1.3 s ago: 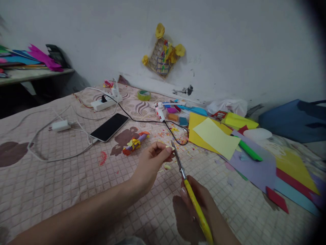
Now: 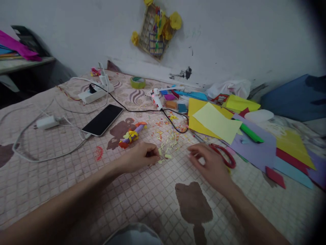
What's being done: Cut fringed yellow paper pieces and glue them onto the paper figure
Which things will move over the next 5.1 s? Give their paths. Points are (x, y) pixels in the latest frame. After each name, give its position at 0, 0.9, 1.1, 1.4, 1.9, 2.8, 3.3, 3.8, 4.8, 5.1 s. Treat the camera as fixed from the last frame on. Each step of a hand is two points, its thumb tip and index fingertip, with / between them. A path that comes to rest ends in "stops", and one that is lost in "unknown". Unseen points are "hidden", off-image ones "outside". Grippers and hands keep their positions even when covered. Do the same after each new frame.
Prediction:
white hot glue gun: (156, 99) (156, 99) (156, 99) (156, 99) (154, 96) (205, 126) (195, 129) (195, 130) (187, 135) (186, 133)
small pale yellow paper piece: hidden hidden hidden hidden hidden hidden hidden hidden (150, 155) (140, 133)
left hand: (160, 158)/(157, 162) (149, 153)/(152, 157) (151, 153)/(153, 157) (152, 154)/(153, 157) (155, 159)/(154, 164) (155, 163)/(159, 164) (157, 161)/(163, 163) (154, 157)/(157, 161) (151, 153)/(149, 153) (140, 136)/(138, 135)
right hand: (192, 154)/(190, 151) (173, 152)/(169, 155) (174, 151)/(171, 154) (174, 135)/(172, 137) (154, 99)/(156, 96) (191, 135)/(194, 151) (187, 140)/(189, 154) (186, 139)/(190, 153) (181, 144)/(187, 159) (180, 143)/(186, 158)

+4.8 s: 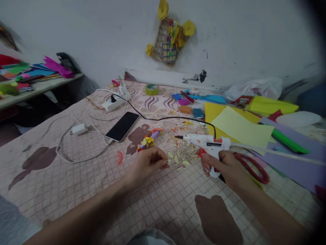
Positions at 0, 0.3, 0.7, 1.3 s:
white hot glue gun: (208, 144) (208, 142) (206, 147) (203, 150)
small pale yellow paper piece: (169, 163) (158, 140) (165, 152) (164, 152)
left hand: (169, 161)/(167, 161) (158, 143)/(156, 142) (158, 151)/(161, 154) (158, 153)/(161, 155)
right hand: (201, 153)/(209, 170) (199, 152)/(207, 168) (201, 160)/(210, 180) (198, 162)/(209, 180)

